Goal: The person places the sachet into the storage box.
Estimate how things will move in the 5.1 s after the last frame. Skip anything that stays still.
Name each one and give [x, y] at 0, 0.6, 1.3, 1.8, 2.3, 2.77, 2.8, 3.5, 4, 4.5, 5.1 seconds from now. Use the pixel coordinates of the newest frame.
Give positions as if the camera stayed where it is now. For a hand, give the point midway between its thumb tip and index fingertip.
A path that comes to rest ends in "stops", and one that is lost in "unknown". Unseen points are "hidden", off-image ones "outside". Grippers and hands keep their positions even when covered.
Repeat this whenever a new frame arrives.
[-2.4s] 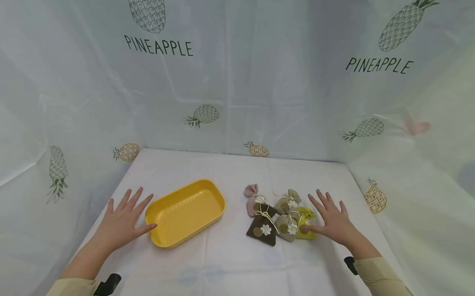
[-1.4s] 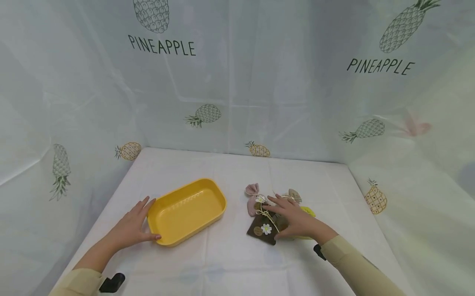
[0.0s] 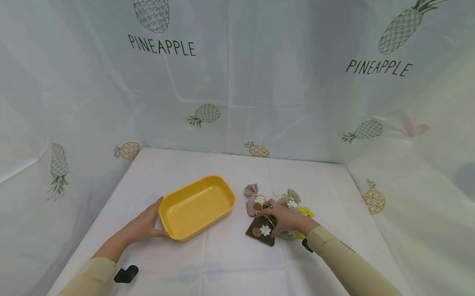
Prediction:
yellow plastic storage box: [197, 208] [207, 203] stops
dark brown sachet: [262, 229] [262, 229] [262, 232] [260, 234] [253, 214] [237, 190] [236, 189] [214, 178] [217, 183] [219, 186] [221, 187]
left hand: [165, 219] [176, 211] unknown
right hand: [265, 231] [265, 231] [265, 232] [265, 234] [259, 213] [242, 189] [241, 188] [218, 175] [219, 180] [221, 184] [222, 184]

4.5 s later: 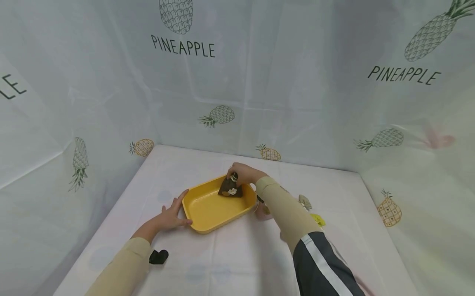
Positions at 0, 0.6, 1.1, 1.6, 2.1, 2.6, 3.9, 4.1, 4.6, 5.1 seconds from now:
beige sachet: [301, 237] [301, 237] [301, 237] [301, 237] [301, 237] [301, 237] [299, 232] [298, 231] [287, 218] [268, 198]
right hand: [232, 185] [234, 185] [247, 188] [266, 198] [287, 210] [299, 230] [297, 234] [297, 233] [287, 218] [266, 198]

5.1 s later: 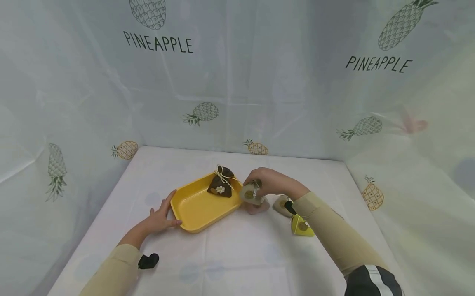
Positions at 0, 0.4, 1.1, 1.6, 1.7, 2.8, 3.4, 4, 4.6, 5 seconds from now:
beige sachet: [252, 193] [235, 190] [230, 194] [229, 198] stops
right hand: [252, 193] [236, 189] [229, 195] [228, 198] [229, 199] [254, 195] [282, 207] [298, 219] [304, 225] [303, 226]

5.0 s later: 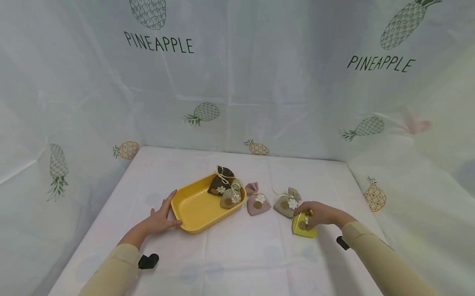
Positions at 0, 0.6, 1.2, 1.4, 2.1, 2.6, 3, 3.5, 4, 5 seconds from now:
yellow sachet: [304, 224] [301, 225] [285, 216] [271, 209] [234, 195] [217, 196] [214, 205] [213, 208] [213, 209] [218, 207]
right hand: [304, 227] [301, 225] [282, 217] [269, 211] [230, 196] [211, 198] [210, 205] [210, 213] [211, 214] [225, 205]

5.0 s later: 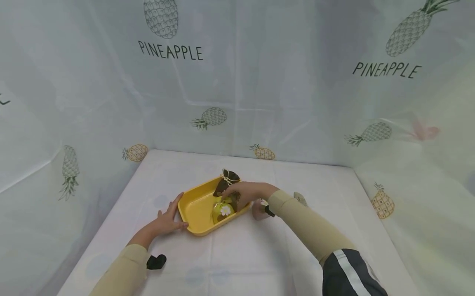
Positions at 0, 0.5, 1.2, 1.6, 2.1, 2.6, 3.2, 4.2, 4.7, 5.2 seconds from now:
beige sachet: [299, 199] [299, 199] [299, 199] [299, 199] [297, 209] [295, 208] [291, 208] [266, 194] [242, 191] [218, 186]
right hand: [231, 208] [248, 202] [284, 201] [297, 207] [298, 210] [296, 210] [296, 209] [271, 192] [246, 188] [221, 185]

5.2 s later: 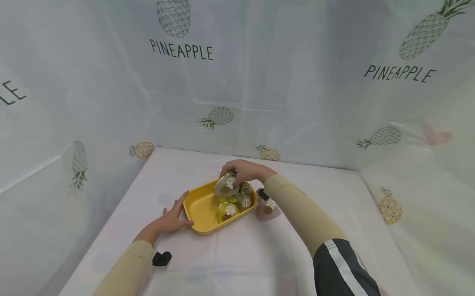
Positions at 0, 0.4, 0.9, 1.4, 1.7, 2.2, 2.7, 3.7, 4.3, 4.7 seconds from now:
beige sachet: [226, 186] [217, 188] [215, 190] [213, 196] stops
right hand: [228, 184] [218, 186] [215, 189] [214, 195] [214, 195] [213, 197] [220, 192] [264, 197] [267, 206] [269, 208]

